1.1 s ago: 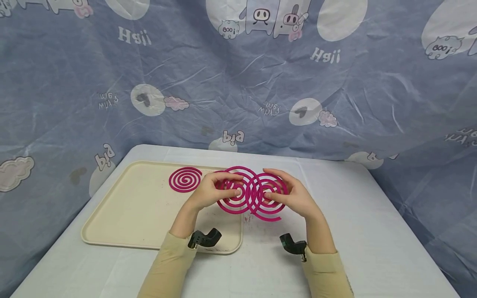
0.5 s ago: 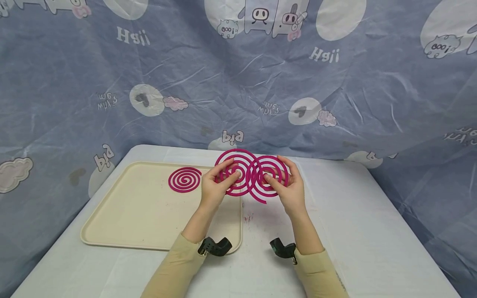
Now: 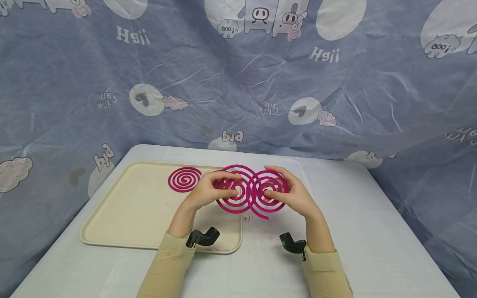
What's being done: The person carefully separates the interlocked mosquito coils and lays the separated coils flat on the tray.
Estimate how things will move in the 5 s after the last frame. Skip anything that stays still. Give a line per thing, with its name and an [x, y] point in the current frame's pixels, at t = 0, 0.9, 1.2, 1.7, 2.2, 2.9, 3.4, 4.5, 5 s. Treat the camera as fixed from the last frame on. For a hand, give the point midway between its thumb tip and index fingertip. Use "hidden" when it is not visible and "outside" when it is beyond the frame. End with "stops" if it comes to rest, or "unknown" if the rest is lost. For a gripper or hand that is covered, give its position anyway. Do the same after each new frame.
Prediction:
pink spiral mosquito coil: [237, 190] [238, 174] [239, 186] [240, 179] [240, 179] [240, 174] [240, 176] [236, 174] [224, 171]
pink spiral mosquito coil: [268, 192] [270, 177] [270, 186] [273, 181] [273, 189] [275, 183] [274, 191] [274, 176] [274, 174]
left hand: [244, 185] [242, 168] [245, 182] [244, 173] [243, 171] [242, 169] [242, 168] [229, 163] [217, 161]
right hand: [270, 180] [279, 167] [275, 174] [280, 170] [279, 174] [283, 167] [281, 172] [289, 164] [290, 167]

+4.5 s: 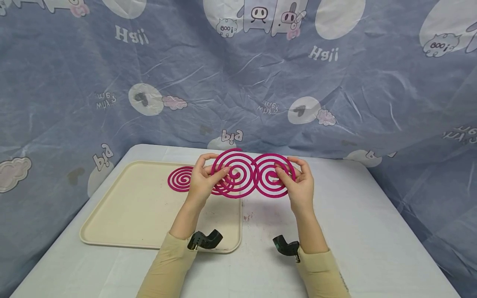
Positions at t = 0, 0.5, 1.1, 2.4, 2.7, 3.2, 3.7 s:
pink spiral mosquito coil: [236, 173] [224, 171] [202, 178] [177, 201] [175, 207] [175, 211] [176, 213]
pink spiral mosquito coil: [273, 175] [274, 173] [255, 183] [217, 217] [217, 223] [217, 212] [219, 215]
left hand: [228, 162] [216, 161] [197, 167] [176, 188] [175, 194] [177, 198] [178, 199]
right hand: [288, 163] [290, 167] [275, 168] [236, 210] stops

